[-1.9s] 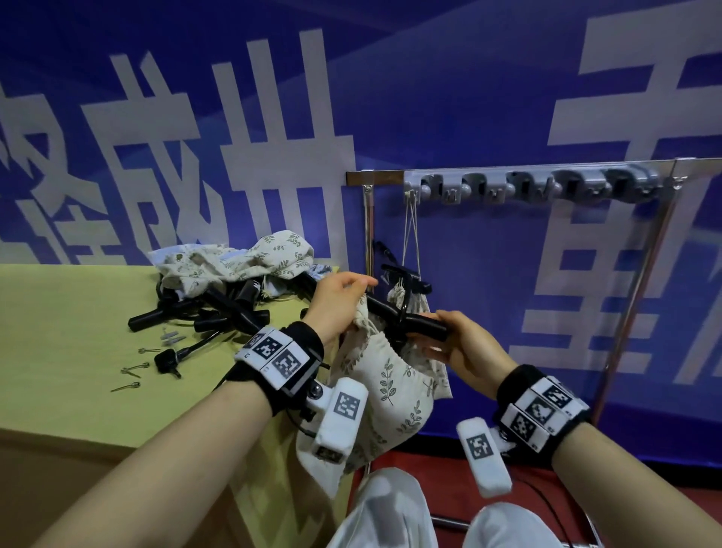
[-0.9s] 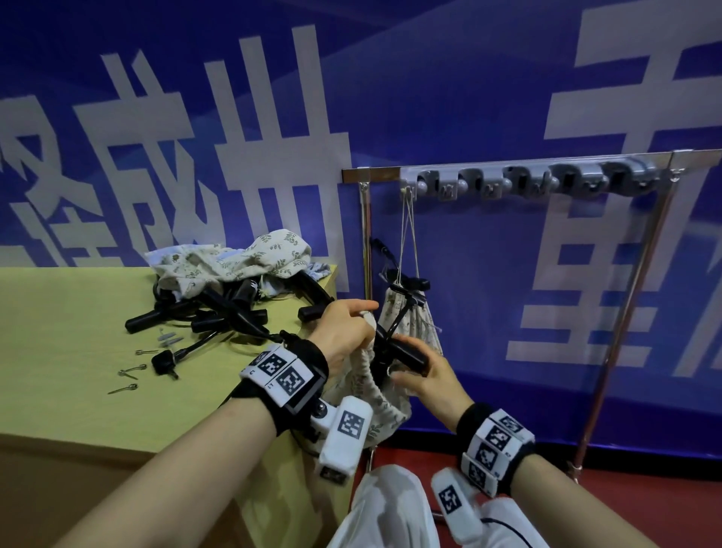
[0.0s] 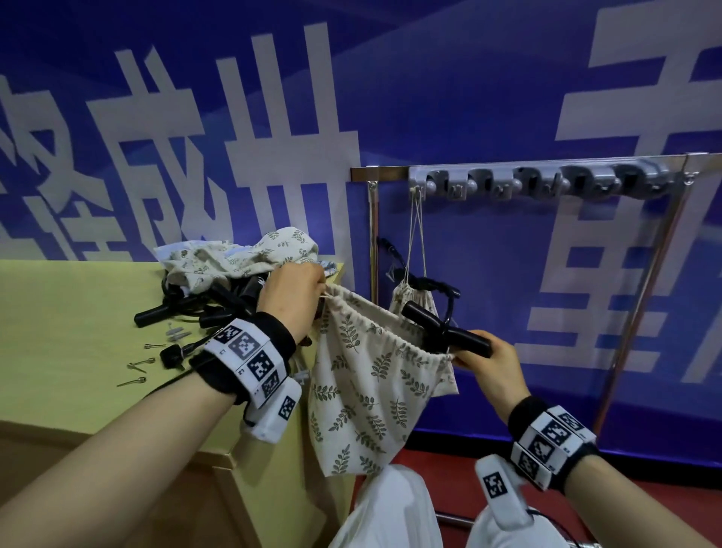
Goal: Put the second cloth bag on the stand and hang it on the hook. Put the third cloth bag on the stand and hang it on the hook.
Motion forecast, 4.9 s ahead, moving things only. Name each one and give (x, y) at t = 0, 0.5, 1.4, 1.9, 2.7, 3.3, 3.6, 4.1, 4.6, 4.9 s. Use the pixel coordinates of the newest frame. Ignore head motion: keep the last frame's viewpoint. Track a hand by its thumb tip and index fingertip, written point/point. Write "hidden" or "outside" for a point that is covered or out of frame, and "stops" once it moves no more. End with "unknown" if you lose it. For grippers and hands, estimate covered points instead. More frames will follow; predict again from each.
leaf-print drawstring bag: (367, 390) (368, 391) (369, 406) (398, 411) (455, 368) (466, 325) (456, 314) stops
black hand pump: (442, 333) (438, 340) (387, 356) (405, 363) (449, 295) (457, 274) (456, 282) stops
leaf-print drawstring bag: (276, 249) (276, 249) (276, 249) (276, 249) (276, 249) (276, 249) (276, 249) (276, 249) (260, 246) (250, 235)
left hand: (319, 280)/(318, 287) (306, 264)/(307, 270) (276, 252)/(280, 249) (405, 262)/(411, 232) (372, 252)/(365, 234) (276, 297)/(281, 283) (260, 300)/(269, 289) (246, 302)/(263, 292) (248, 303)/(263, 291) (247, 296)/(259, 285)
right hand: (452, 350)/(451, 339) (453, 357)/(446, 341) (519, 298)/(524, 294) (422, 257)/(436, 253) (461, 194)/(445, 182) (455, 187)/(455, 196) (434, 180)/(440, 181) (297, 253)/(289, 255) (274, 269)/(262, 260) (268, 216)/(265, 185)

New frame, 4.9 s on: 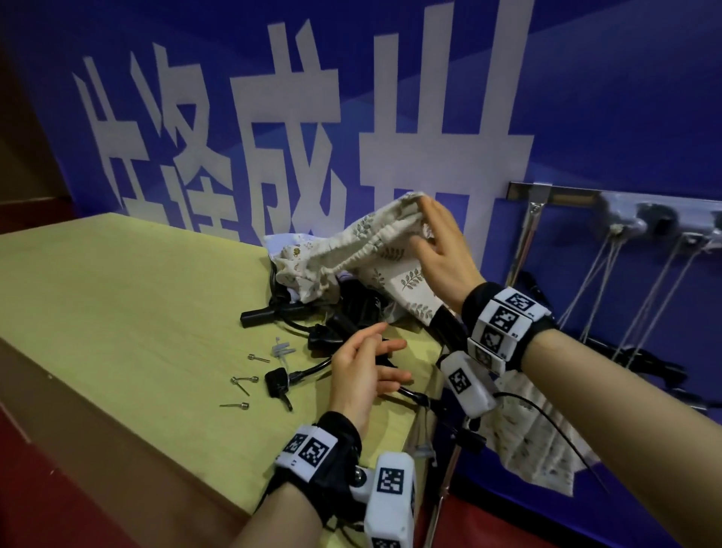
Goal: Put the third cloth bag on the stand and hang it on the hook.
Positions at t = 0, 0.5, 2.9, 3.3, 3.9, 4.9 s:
leaf-print drawstring bag: (384, 254) (454, 318) hidden hidden (442, 468) (503, 472)
metal inflation needle: (235, 406) (235, 406) (232, 383) (231, 359) hidden hidden
left hand: (375, 335)/(389, 322) (384, 319)/(373, 307) unknown
right hand: (416, 238)/(418, 197) (511, 250)/(505, 228) (240, 403)/(247, 399) (236, 360)/(245, 363) (475, 378)/(471, 390) (550, 447)/(545, 465)

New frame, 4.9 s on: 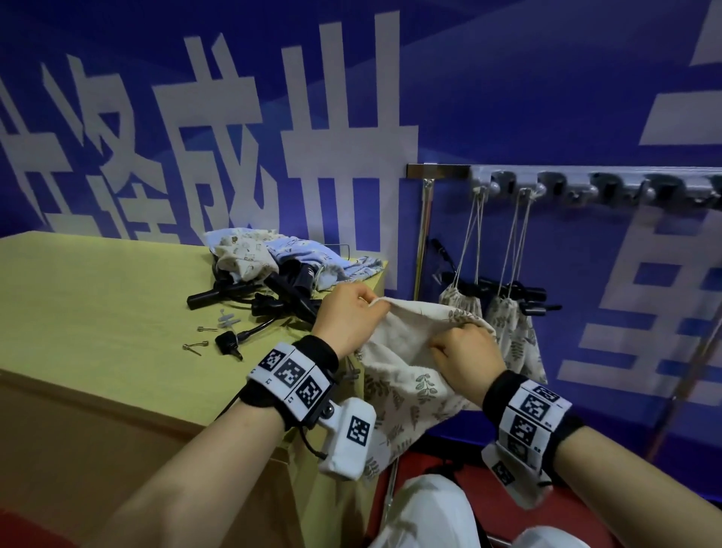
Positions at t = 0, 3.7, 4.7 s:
leaf-print drawstring bag: (408, 373) (407, 452) (471, 434)
black hand pump: hidden (472, 490) (502, 415)
left hand: (385, 300)/(378, 314) (382, 431)/(369, 436) (496, 420)/(485, 391)
right hand: (437, 347)/(437, 363) (488, 527)/(482, 523) (493, 397)/(517, 400)

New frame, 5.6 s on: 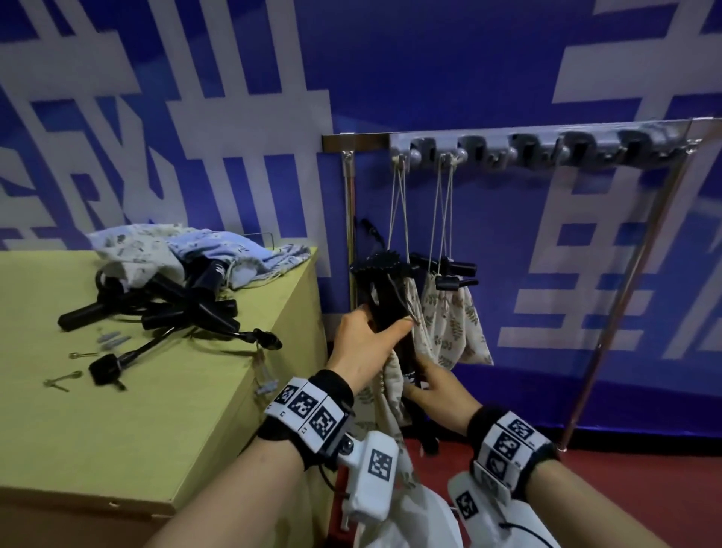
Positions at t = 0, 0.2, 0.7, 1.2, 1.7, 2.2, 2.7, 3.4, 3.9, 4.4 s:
leaf-print drawstring bag: (389, 390) (371, 401) (358, 376) (364, 335) (358, 344) (381, 400) (399, 385) (405, 400) stops
black hand pump: (395, 322) (412, 328) (413, 367) (406, 397) (409, 401) (423, 378) (415, 351) (405, 338) (390, 342) (374, 342)
left hand: (407, 316)/(399, 311) (390, 331)/(394, 315) (341, 324)/(344, 305) (347, 330)/(360, 286) (375, 339)/(381, 333) (402, 360)/(426, 356) (430, 328)/(418, 319) (405, 313)/(398, 327) (392, 315)/(388, 327) (374, 316)/(373, 327)
right hand: (398, 386)/(396, 358) (411, 383)/(413, 366) (434, 401)/(433, 396) (422, 420)/(426, 420) (408, 402)/(404, 408) (412, 364)/(393, 375) (416, 349)/(404, 361) (424, 391)/(434, 372) (457, 389)/(462, 403) (463, 392)/(460, 396)

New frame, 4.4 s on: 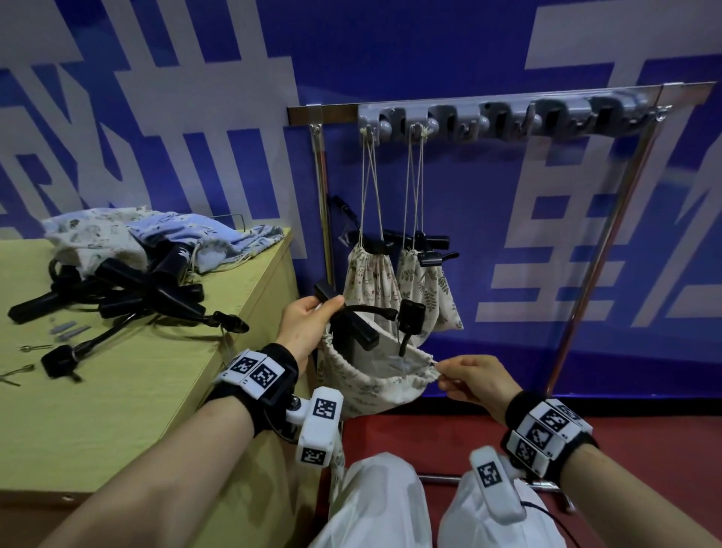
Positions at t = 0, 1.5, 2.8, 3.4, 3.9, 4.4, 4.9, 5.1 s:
leaf-print drawstring bag: (378, 379) (462, 400) (422, 397) (381, 400) (390, 426) (401, 443) (463, 354) (482, 335)
black hand pump: (345, 322) (396, 371) (372, 376) (405, 355) (382, 404) (416, 422) (475, 313) (473, 270)
left hand: (345, 295)/(344, 306) (345, 380)/(356, 373) (324, 350)/(329, 362) (267, 287)/(262, 290) (347, 297)/(359, 300) (398, 289)/(414, 287) (361, 268)/(378, 264) (356, 260)/(372, 255)
right hand: (437, 367)/(435, 372) (449, 308)/(446, 318) (498, 309)/(497, 312) (521, 335)/(534, 340) (455, 307)/(446, 324) (434, 298)/(419, 299) (479, 169)/(500, 165) (494, 123)/(495, 139)

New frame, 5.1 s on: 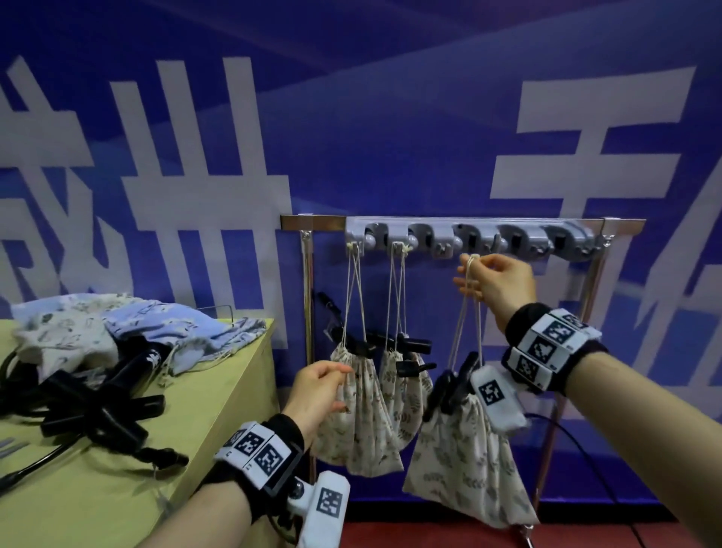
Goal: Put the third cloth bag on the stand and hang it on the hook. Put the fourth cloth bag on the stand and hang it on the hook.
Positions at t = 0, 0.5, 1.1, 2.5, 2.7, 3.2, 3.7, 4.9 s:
leaf-print drawstring bag: (465, 461) (432, 407) (403, 414) stops
black hand pump: (453, 386) (441, 354) (406, 370) stops
blue floral cloth bag: (186, 334) (186, 334) (186, 334) (186, 334) (186, 334) (186, 334) (172, 335) (192, 280)
black hand pump: (113, 390) (113, 390) (113, 390) (142, 351) (172, 333) (161, 337) (184, 356) (168, 369)
left hand: (338, 371)/(355, 367) (324, 372)/(339, 371) (268, 380)/(286, 375) (78, 431)/(68, 405) (84, 429)/(78, 405) (92, 423)/(93, 402) (113, 383)/(99, 343) (117, 270)/(126, 246)
right hand: (467, 253)/(468, 269) (440, 233)/(442, 248) (385, 238)/(381, 239) (126, 367)/(131, 335) (137, 345)/(161, 319) (154, 350)/(147, 330) (178, 378)/(175, 342) (153, 394)/(164, 367)

